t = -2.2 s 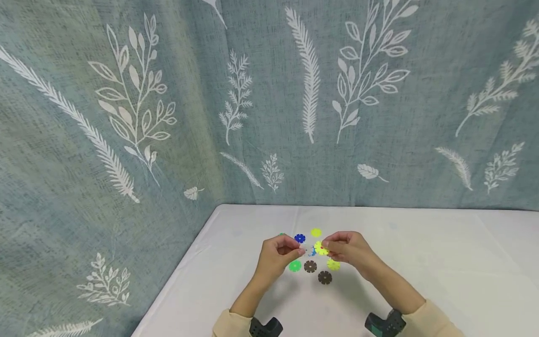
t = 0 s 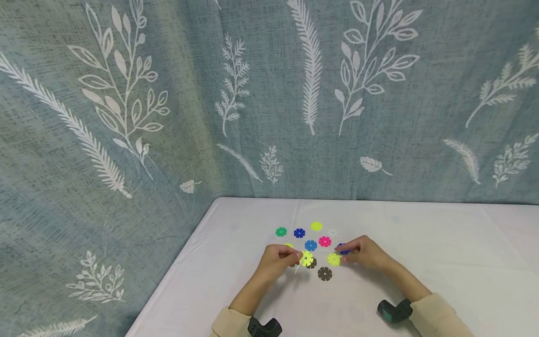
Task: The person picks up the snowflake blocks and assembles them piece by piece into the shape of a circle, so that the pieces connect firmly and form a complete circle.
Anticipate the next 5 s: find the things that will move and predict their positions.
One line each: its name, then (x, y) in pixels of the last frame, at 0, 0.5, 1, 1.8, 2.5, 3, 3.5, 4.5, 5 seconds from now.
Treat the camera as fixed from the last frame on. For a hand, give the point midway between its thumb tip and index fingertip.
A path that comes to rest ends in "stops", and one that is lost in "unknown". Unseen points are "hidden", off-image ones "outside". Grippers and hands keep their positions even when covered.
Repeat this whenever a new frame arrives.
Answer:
white snowflake block: (297, 265) (299, 265) (304, 266) (307, 270) (306, 278) (295, 274) stops
yellow snowflake block: (307, 258) (308, 259) (313, 258) (315, 261) (311, 269) (301, 265) stops
yellow snowflake block: (334, 259) (337, 258) (327, 256) (319, 258) (317, 259) (308, 256) stops
dark blue snowflake block: (343, 249) (343, 249) (343, 249) (343, 249) (343, 249) (343, 249) (342, 248) (324, 252) (321, 252)
left hand: (290, 253) (291, 253) (297, 252) (298, 257) (307, 257) (295, 255) stops
right hand: (326, 253) (325, 255) (316, 254) (309, 255) (306, 256) (322, 241) (331, 243) (313, 246) (309, 245)

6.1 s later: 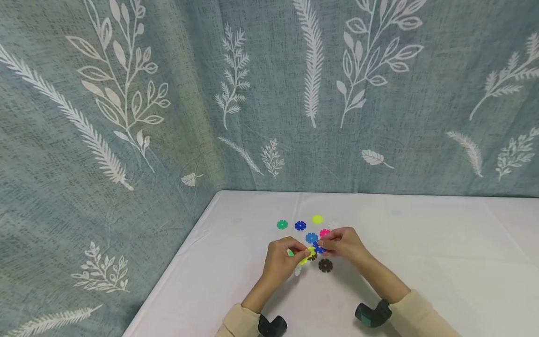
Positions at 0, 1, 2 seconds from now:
white snowflake block: (298, 271) (302, 291) (299, 290)
yellow snowflake block: (303, 261) (300, 275) (296, 273)
yellow snowflake block: (311, 252) (307, 265) (302, 263)
dark blue snowflake block: (318, 247) (313, 258) (309, 255)
right hand: (308, 240) (300, 250) (314, 262)

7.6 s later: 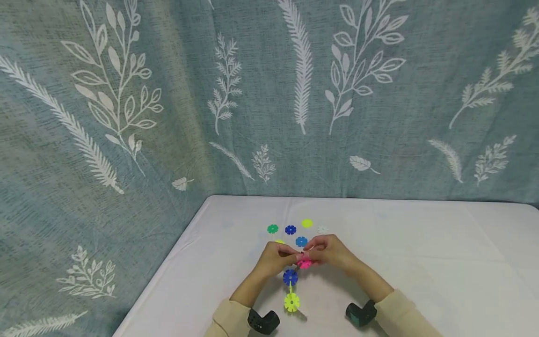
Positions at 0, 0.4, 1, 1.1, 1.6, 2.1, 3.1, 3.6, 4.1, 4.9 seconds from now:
white snowflake block: (299, 313) (299, 312) (301, 309) (302, 309) (306, 301) (310, 301) (298, 311) (297, 306) stops
yellow snowflake block: (291, 289) (287, 287) (288, 286) (288, 287) (290, 281) (293, 282) (282, 291) stops
dark blue snowflake block: (290, 277) (284, 276) (285, 274) (286, 275) (288, 270) (289, 272) (279, 280) (275, 282) stops
brown snowflake block: (296, 268) (291, 267) (292, 265) (291, 265) (293, 262) (294, 263) (282, 270) (277, 273) (278, 273) (277, 278)
pink snowflake block: (304, 261) (298, 258) (297, 258) (297, 257) (298, 252) (299, 254) (286, 265) stops
white snowflake block: (323, 230) (323, 230) (325, 234) (326, 234) (311, 248) (305, 250) (293, 255) (286, 256) stops
left hand: (290, 252) (282, 251) (282, 251) (281, 250) (282, 245) (282, 247) (281, 250) (272, 252) stops
right hand: (294, 248) (313, 226) (314, 232) (315, 232) (297, 247) (294, 247) (285, 246) (288, 254) (291, 246) (285, 247)

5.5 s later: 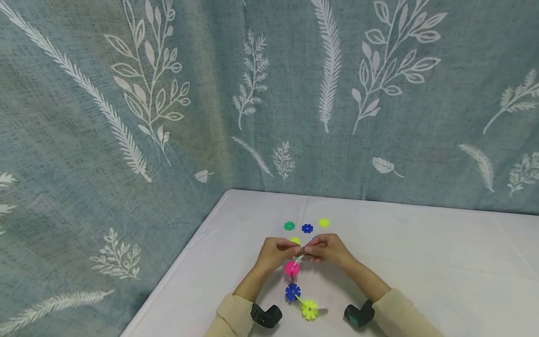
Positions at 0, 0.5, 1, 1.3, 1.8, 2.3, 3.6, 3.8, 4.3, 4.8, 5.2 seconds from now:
white snowflake block: (323, 311) (314, 305) (316, 303) (320, 304) (329, 302) (329, 303) (325, 297) (323, 296) (326, 296) (328, 298) (331, 300)
brown snowflake block: (292, 280) (281, 281) (282, 281) (287, 278) (293, 278) (294, 278) (290, 282) (289, 282) (290, 283) stops
pink snowflake block: (291, 269) (280, 270) (280, 269) (285, 268) (291, 268) (292, 267) (288, 272) (287, 271) (288, 272) stops
white snowflake block: (297, 259) (285, 260) (285, 259) (290, 258) (295, 257) (296, 256) (291, 263) (289, 261) (291, 262) (293, 263) (295, 265)
brown snowflake block: (302, 253) (291, 252) (291, 252) (296, 250) (300, 248) (301, 248) (296, 256) (293, 255) (295, 256) stops
bright green snowflake block: (303, 257) (303, 257) (305, 254) (310, 248) (311, 246) (313, 245) (303, 246) (301, 245) (302, 246) (304, 247) (306, 249)
left hand: (288, 245) (276, 246) (276, 246) (281, 244) (284, 243) (286, 243) (288, 245) (286, 244) (287, 245) stops
right hand: (294, 246) (291, 246) (295, 251) (300, 246) (303, 246) (304, 245) (305, 236) stops

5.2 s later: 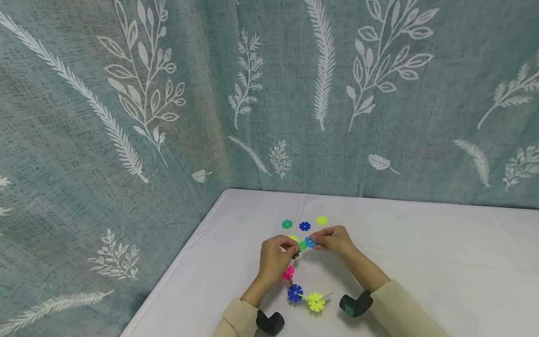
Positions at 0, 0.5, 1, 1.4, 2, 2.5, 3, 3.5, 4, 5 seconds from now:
white snowflake block: (328, 297) (342, 290) (343, 288) (337, 283) (336, 283) (337, 282) (332, 284) (337, 280) (327, 271) (326, 266)
yellow snowflake block: (316, 301) (333, 301) (336, 299) (332, 295) (332, 295) (331, 294) (327, 296) (333, 293) (327, 285) (327, 279)
yellow snowflake block: (305, 299) (323, 300) (324, 301) (321, 299) (320, 298) (320, 295) (316, 298) (322, 297) (318, 292) (319, 286)
dark blue snowflake block: (295, 293) (312, 301) (314, 304) (311, 302) (310, 301) (310, 297) (306, 300) (312, 300) (310, 297) (312, 294)
brown snowflake block: (291, 283) (303, 293) (304, 298) (301, 296) (301, 294) (301, 290) (297, 292) (302, 295) stops
pink snowflake block: (289, 272) (296, 284) (296, 290) (292, 289) (293, 287) (292, 283) (287, 285) (293, 290) stops
white snowflake block: (292, 263) (295, 272) (294, 278) (289, 277) (290, 275) (290, 271) (286, 273) (289, 278) (283, 282) (284, 281)
brown snowflake block: (296, 255) (295, 261) (292, 266) (287, 266) (287, 264) (288, 261) (285, 263) (285, 268) (279, 272) (280, 273)
bright green snowflake block: (302, 246) (301, 253) (298, 257) (292, 257) (292, 256) (293, 252) (290, 254) (289, 257) (282, 262) (280, 262)
light blue snowflake block: (310, 242) (308, 247) (304, 249) (297, 248) (297, 247) (298, 244) (296, 247) (292, 249) (284, 255) (283, 256)
yellow snowflake block: (322, 220) (322, 220) (322, 220) (322, 220) (324, 224) (310, 241) (302, 244) (296, 242) (288, 246) (289, 245)
left hand: (288, 243) (290, 246) (288, 242) (283, 242) (283, 242) (283, 239) (280, 241) stops
right hand: (301, 235) (298, 239) (296, 237) (313, 218) (313, 223) (301, 237) (294, 242) (289, 241) (290, 234) (291, 233)

